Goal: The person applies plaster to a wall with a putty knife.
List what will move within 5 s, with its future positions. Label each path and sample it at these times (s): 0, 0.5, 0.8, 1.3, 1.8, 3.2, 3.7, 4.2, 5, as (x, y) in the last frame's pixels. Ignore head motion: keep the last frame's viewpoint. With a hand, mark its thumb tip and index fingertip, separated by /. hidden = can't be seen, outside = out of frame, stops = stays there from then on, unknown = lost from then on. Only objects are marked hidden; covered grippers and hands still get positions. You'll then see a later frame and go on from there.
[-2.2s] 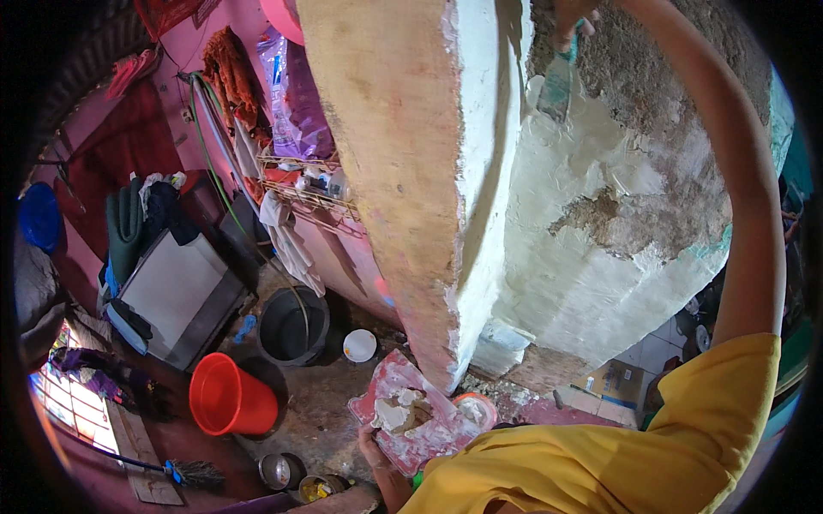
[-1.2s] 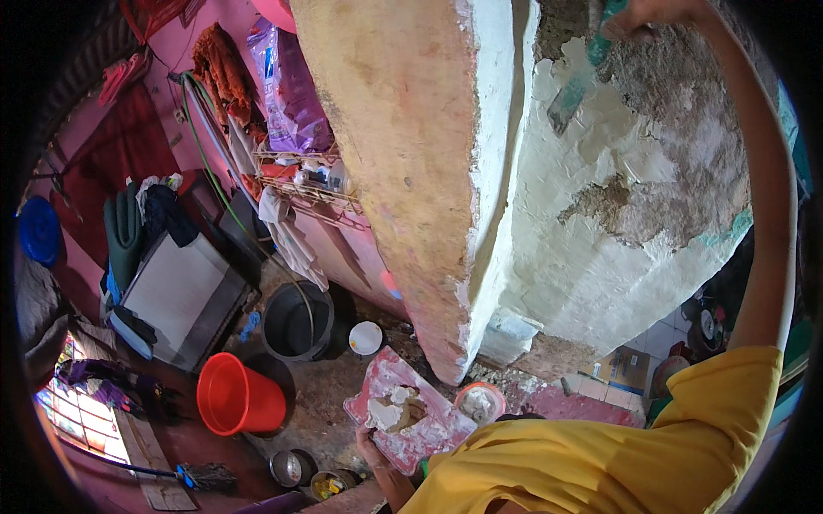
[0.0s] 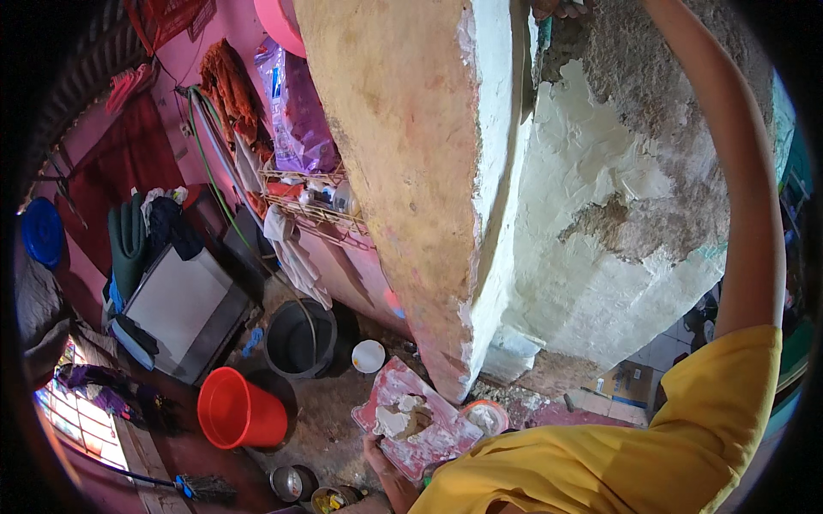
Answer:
putty knife with teal handle: (543, 41) (519, 13) (555, 55) (525, 65) (538, 61) (540, 71) (525, 64) (519, 68) (582, 87)
right hand: (530, 18)/(537, 16) outside (559, 1)/(579, 3) (521, 28)/(542, 26) (523, 27)/(539, 22) (540, 30)/(558, 23) (523, 22)/(546, 18) (516, 25)/(532, 20) (638, 24)/(633, 28)

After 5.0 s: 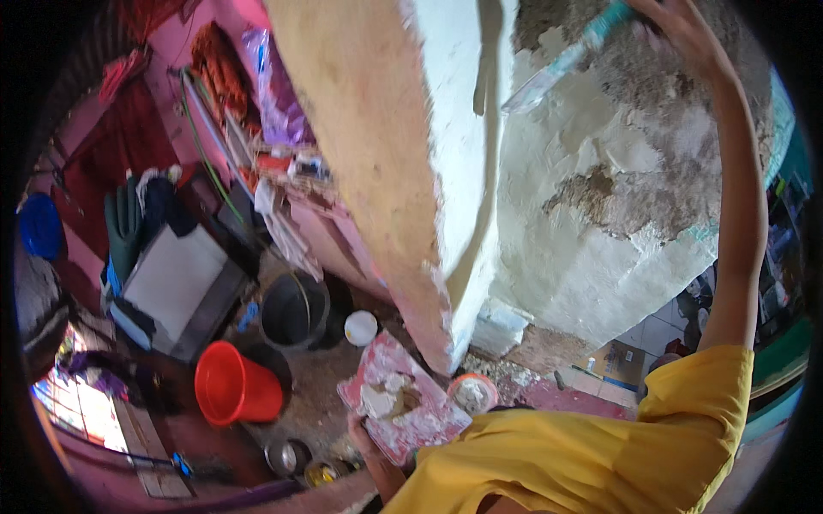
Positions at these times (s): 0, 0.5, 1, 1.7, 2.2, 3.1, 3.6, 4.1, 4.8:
putty knife with teal handle: (572, 58) (445, 365) (481, 360) (453, 340) (472, 380) (598, 243) (575, 85) (534, 63) (550, 34)
pink plastic tray with plaster: (400, 400) (405, 399) (367, 413) (381, 428) (387, 412) (395, 404) (400, 400) (398, 402) (409, 403)
left hand: (357, 412)/(365, 405) (345, 404)/(359, 389) (315, 431)/(327, 413) (327, 412)/(346, 400) (343, 404)/(360, 389) (352, 418)/(360, 407) (358, 411)/(363, 402) (358, 416)/(364, 411) (366, 415)/(372, 411)
right hand: outside/(628, 2) (489, 346)/(479, 340) (518, 344)/(512, 336) (491, 323)/(486, 325) (505, 363)/(499, 358) (640, 238)/(647, 218) (594, 60)/(613, 57) (541, 32)/(571, 32) outside

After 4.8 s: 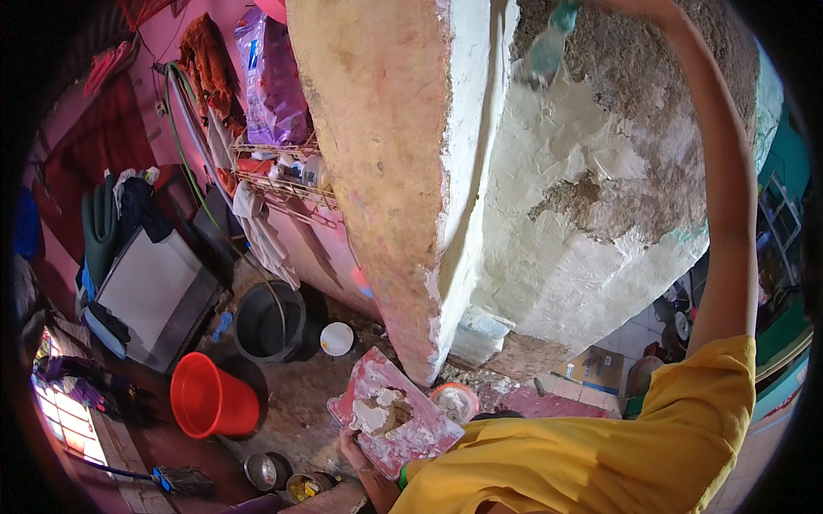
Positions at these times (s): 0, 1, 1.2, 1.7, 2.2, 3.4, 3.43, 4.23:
putty knife with teal handle: (553, 39) (549, 46) (533, 45) (543, 35) (527, 29) (525, 63) (525, 60) (562, 40)
right hand: outside outside (514, 8)/outside outside outside (519, 31)/(533, 5) (520, 32)/(535, 8) outside

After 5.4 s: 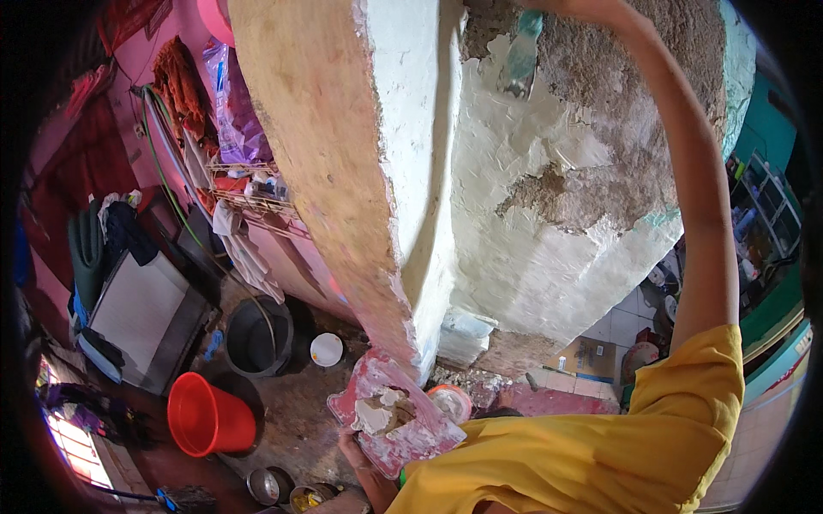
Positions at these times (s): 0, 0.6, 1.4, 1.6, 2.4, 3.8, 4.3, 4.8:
putty knife with teal handle: (526, 44) (515, 80) (615, 62) (646, 66) (593, 94) (588, 106) (645, 81) (624, 95)
right hand: outside (517, 44)/(530, 21) (635, 32)/(646, 5) (674, 40)/(696, 8) (614, 75)/(633, 35) (606, 83)/(619, 49) (666, 60)/(692, 28) (648, 73)/(663, 60)

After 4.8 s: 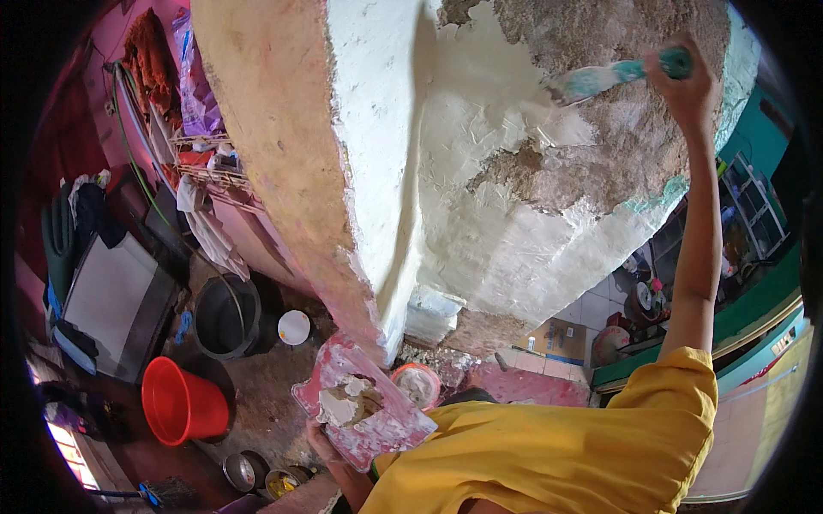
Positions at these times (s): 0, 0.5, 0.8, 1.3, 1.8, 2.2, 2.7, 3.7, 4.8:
putty knife with teal handle: (615, 75) (612, 98) (616, 105) (584, 112) (570, 129) (627, 146) (632, 124) (548, 136) (506, 156)
right hand: (644, 54)/(661, 45) (645, 82)/(665, 81) (652, 94)/(671, 96) (619, 100)/(640, 101) (605, 120)/(623, 123) (674, 145)/(684, 153) (679, 128)/(693, 142) (578, 171)/(575, 149) (540, 193)/(531, 170)

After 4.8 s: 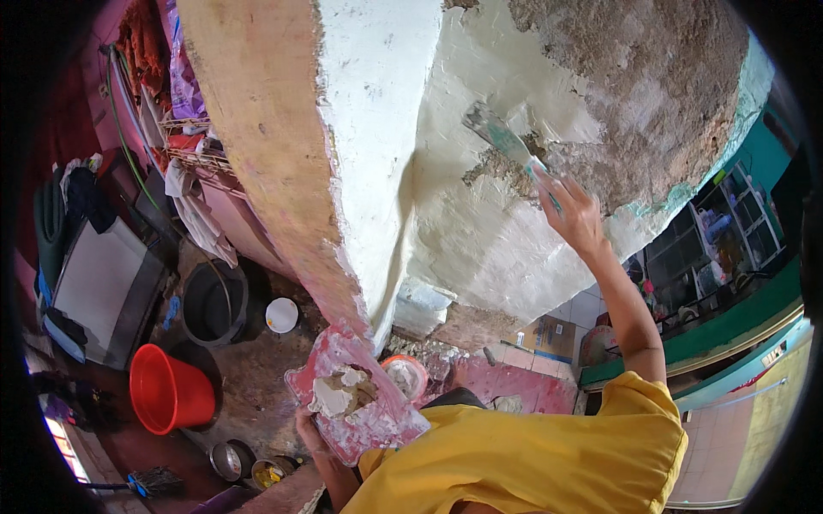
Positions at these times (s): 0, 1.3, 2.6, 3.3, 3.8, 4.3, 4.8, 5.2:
putty knife with teal handle: (514, 152) (402, 359) (430, 356) (417, 362) (402, 385) (405, 355) (501, 284) (538, 224)
pink plastic tray with plaster: (352, 393) (332, 408) (364, 397) (362, 406) (368, 410) (364, 404) (381, 381) (456, 320)
left hand: (310, 408)/(312, 398) (282, 394)/(297, 382) (315, 393)/(329, 384) (324, 369)/(344, 364) (339, 372)/(359, 366) (325, 384)/(342, 377) (336, 375)/(348, 367) (420, 308)/(441, 304)
right hand: (546, 191)/(540, 167) (434, 355)/(418, 342) (464, 352)/(447, 337) (479, 330)/(440, 349) (447, 379)/(423, 383) (428, 339)/(408, 326) (533, 297)/(523, 272) (551, 241)/(554, 228)

